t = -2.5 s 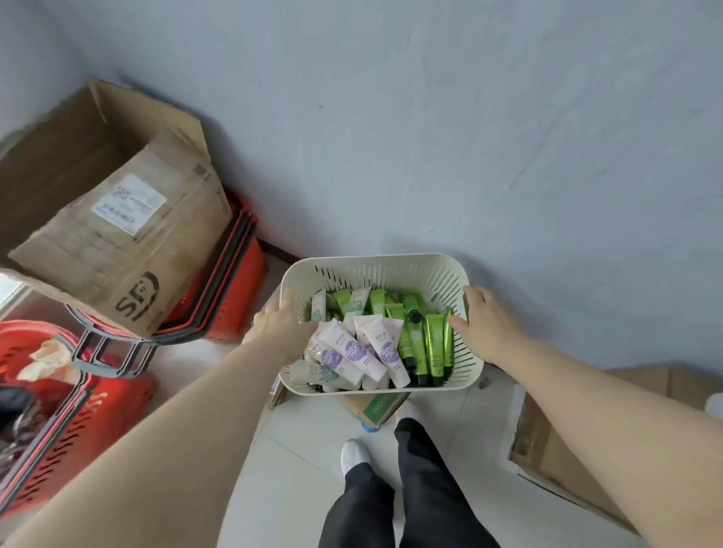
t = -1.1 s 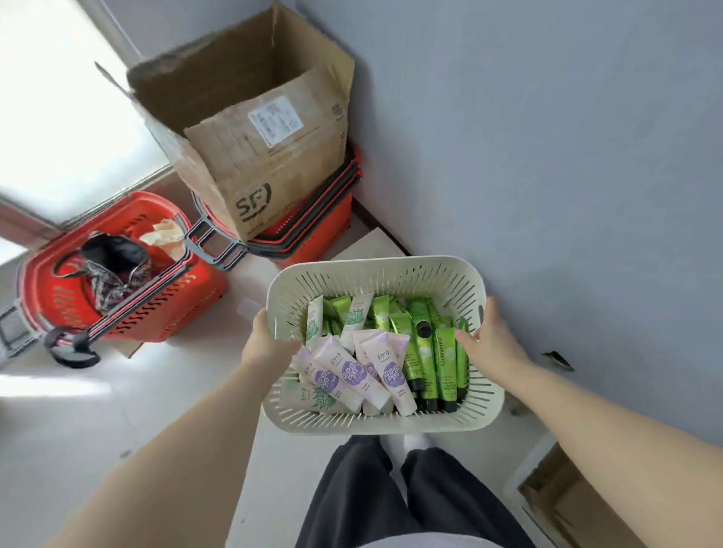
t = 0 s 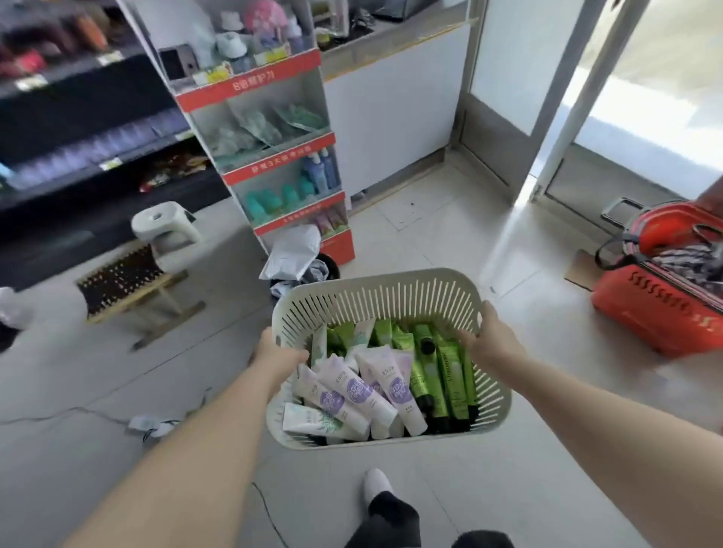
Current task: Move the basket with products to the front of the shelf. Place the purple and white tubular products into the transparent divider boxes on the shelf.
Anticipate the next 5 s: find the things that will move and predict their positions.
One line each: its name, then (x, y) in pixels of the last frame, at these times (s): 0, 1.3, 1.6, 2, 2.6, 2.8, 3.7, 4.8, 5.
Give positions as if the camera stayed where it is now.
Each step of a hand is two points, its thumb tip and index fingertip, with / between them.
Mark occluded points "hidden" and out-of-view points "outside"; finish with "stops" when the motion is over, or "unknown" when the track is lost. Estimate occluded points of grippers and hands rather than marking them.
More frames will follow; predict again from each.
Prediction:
white slotted plastic basket: (387, 359) (46, 226) (24, 195) (0, 173) outside outside (78, 165) (123, 191) (123, 191)
left hand: (305, 352)/(289, 336) outside outside outside outside outside (39, 170)/(33, 172) (98, 191)/(104, 187) (104, 197)/(109, 195)
right hand: (457, 327)/(475, 308) (77, 183)/(97, 176) (57, 159)/(74, 154) (30, 141)/(43, 136) outside/(22, 134) (16, 136)/(43, 134) (101, 139)/(117, 136) (138, 181)/(137, 176) (139, 186)/(138, 183)

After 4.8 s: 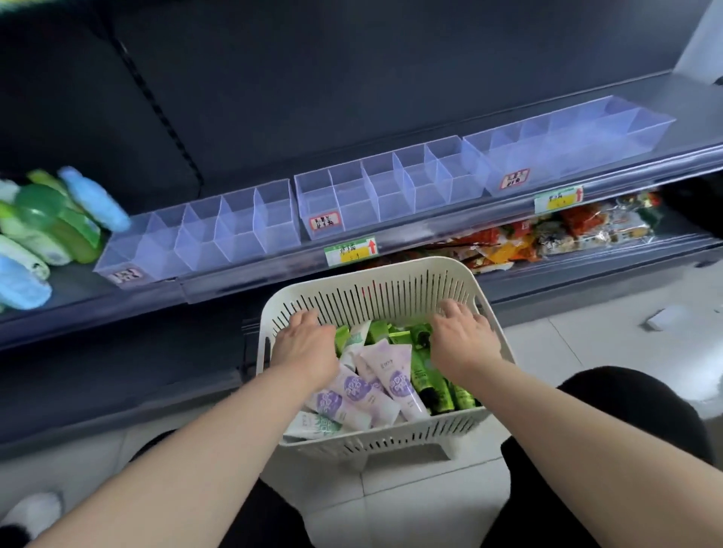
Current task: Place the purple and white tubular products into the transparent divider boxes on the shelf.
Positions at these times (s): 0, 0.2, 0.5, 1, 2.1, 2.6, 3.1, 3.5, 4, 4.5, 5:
clear divider box: (203, 234) (203, 234) (203, 234) (203, 234) (203, 234) (203, 234) (206, 232) (240, 227) (246, 223) stops
clear divider box: (387, 186) (387, 186) (387, 186) (387, 186) (387, 186) (387, 186) (393, 185) (415, 181) (425, 178) stops
left hand: (320, 348)/(332, 324) (328, 365)/(336, 349) (308, 342)/(311, 334) (338, 324)/(347, 322) (314, 324)/(327, 316) (280, 312)/(285, 290) (239, 276)/(227, 223) (277, 264)/(272, 220) (296, 257)/(290, 210) (304, 280)/(311, 259) (316, 327)/(324, 313)
right hand: (437, 339)/(427, 312) (436, 353)/(424, 334) (426, 343)/(415, 328) (399, 335)/(389, 322) (379, 307)/(373, 296) (334, 273)/(321, 257) (331, 246)/(317, 199) (369, 239)/(353, 192) (351, 240)/(352, 198) (368, 283)/(371, 248) (402, 326)/(397, 315)

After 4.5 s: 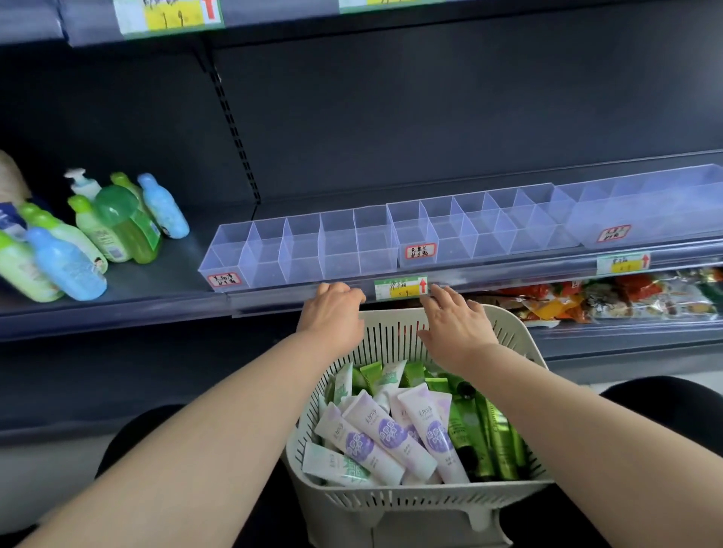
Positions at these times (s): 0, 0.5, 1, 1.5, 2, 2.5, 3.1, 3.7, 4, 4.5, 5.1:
purple and white tube: (436, 435) (436, 435) (435, 437) (442, 410) (444, 358) (388, 214) (372, 199) (372, 207) (377, 200) stops
purple and white tube: (390, 433) (390, 433) (390, 433) (399, 443) (390, 376) (324, 202) (330, 204) (332, 206) (326, 210) stops
left hand: (354, 312)/(362, 291) (356, 362)/(364, 348) (353, 381)/(361, 372) (373, 409)/(361, 408) (362, 339)/(360, 344) (283, 176)/(299, 177) (320, 167)/(329, 172) (321, 176)/(333, 153) (323, 175)/(337, 153) (364, 288)/(370, 275) (386, 378)/(389, 364)
right hand: (418, 324)/(424, 288) (445, 374)/(439, 361) (422, 392)/(424, 388) (438, 366)/(428, 360) (450, 317)/(437, 308) (410, 176)/(395, 168) (375, 165)/(371, 159) (367, 185)/(364, 154) (377, 194)/(374, 161) (416, 320)/(409, 287) (437, 403)/(435, 397)

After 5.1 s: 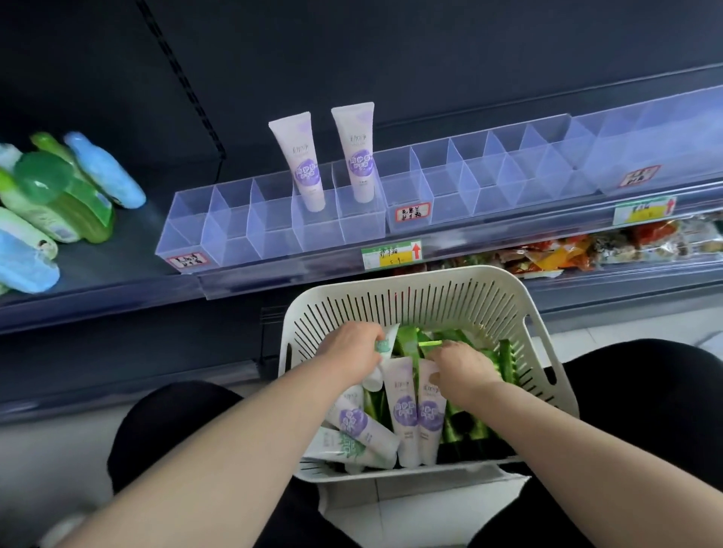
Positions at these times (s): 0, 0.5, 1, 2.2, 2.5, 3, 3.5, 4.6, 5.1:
purple and white tube: (357, 425) (357, 425) (357, 425) (357, 425) (357, 425) (357, 425) (357, 425) (365, 424) (329, 337)
purple and white tube: (403, 409) (408, 409) (326, 303) (195, 168) (216, 179) (212, 174) stops
purple and white tube: (430, 411) (444, 381) (396, 299) (253, 164) stops
left hand: (380, 352)/(384, 336) (404, 375)/(394, 367) (309, 265)/(315, 258) (155, 135)/(163, 129) (186, 141)/(195, 136) (185, 137)/(185, 112) (254, 227)/(257, 211) (325, 403)/(329, 394) (316, 304)/(318, 305)
right hand: (435, 373)/(432, 365) (453, 341)/(444, 337) (407, 263)/(395, 251) (260, 121)/(243, 110) (263, 128)/(243, 117) (250, 122)/(228, 100) (335, 253)/(306, 235) (418, 367)/(392, 347) (394, 361)/(362, 356)

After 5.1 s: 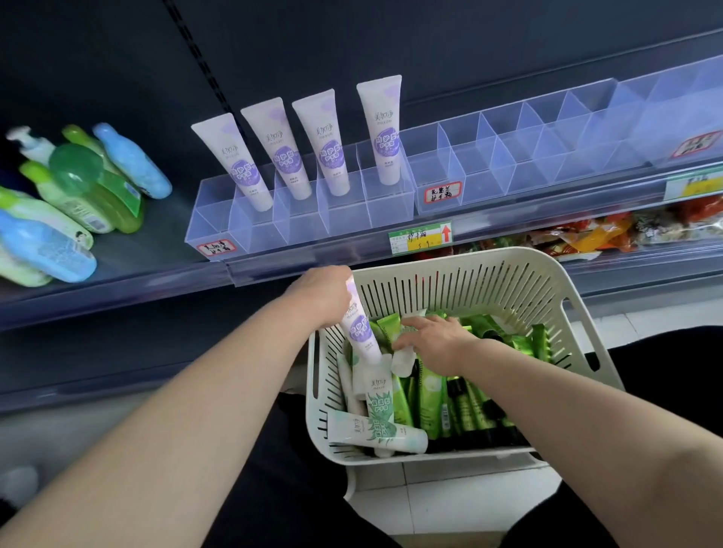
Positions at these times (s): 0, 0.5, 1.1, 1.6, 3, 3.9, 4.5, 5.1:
purple and white tube: (357, 323) (358, 321) (350, 320) (352, 321) (199, 171) (192, 152) stops
white tube with green print: (404, 354) (404, 354) (408, 367) (410, 352) (250, 173) (226, 206) (215, 199) (191, 189)
left hand: (343, 290)/(345, 290) (352, 287)/(350, 287) (341, 288)/(343, 288) (344, 286)/(339, 291) (151, 140)/(175, 136) (99, 167)/(122, 140) (134, 146)/(154, 132) (371, 334)/(375, 334)
right hand: (423, 348)/(390, 342) (395, 374)/(398, 378) (401, 356)/(400, 318) (397, 338)/(399, 312) (216, 118)/(217, 113) (175, 159)/(180, 152) (238, 176)/(228, 156) (433, 326)/(403, 311)

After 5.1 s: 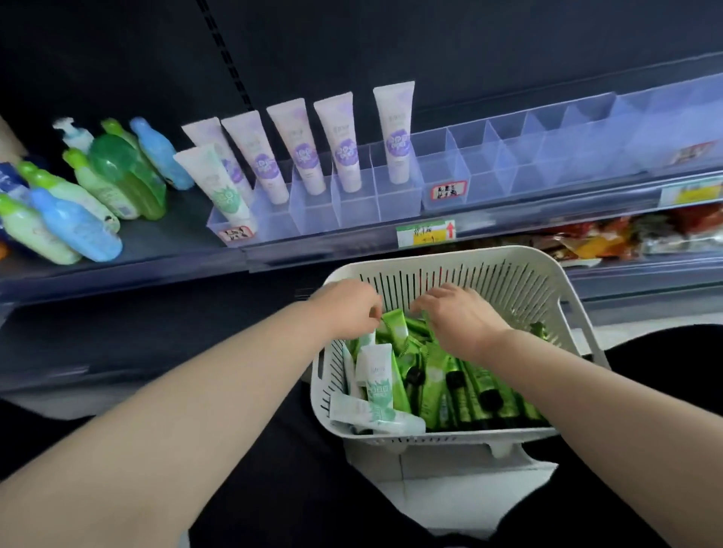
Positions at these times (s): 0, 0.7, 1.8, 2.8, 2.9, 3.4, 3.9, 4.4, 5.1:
white tube with green print: (376, 415) (376, 415) (295, 242) (238, 172) (237, 170) (230, 165) (227, 183) stops
white tube with green print: (378, 382) (384, 391) (375, 257) (291, 168) (297, 171) stops
left hand: (376, 320)/(379, 321) (356, 359)/(350, 362) (279, 224)/(273, 215) (215, 153)/(240, 138) (216, 145)/(240, 132) (221, 125)/(241, 98) (261, 125)/(278, 97) (356, 243)/(368, 231) (333, 276)/(340, 267)
right hand: (435, 316)/(407, 301) (380, 358)/(387, 357) (374, 212)/(378, 215) (297, 121)/(289, 122) (302, 127)/(292, 123) (306, 125)/(298, 117) (319, 134)/(321, 117) (402, 274)/(399, 261) (364, 325)/(374, 316)

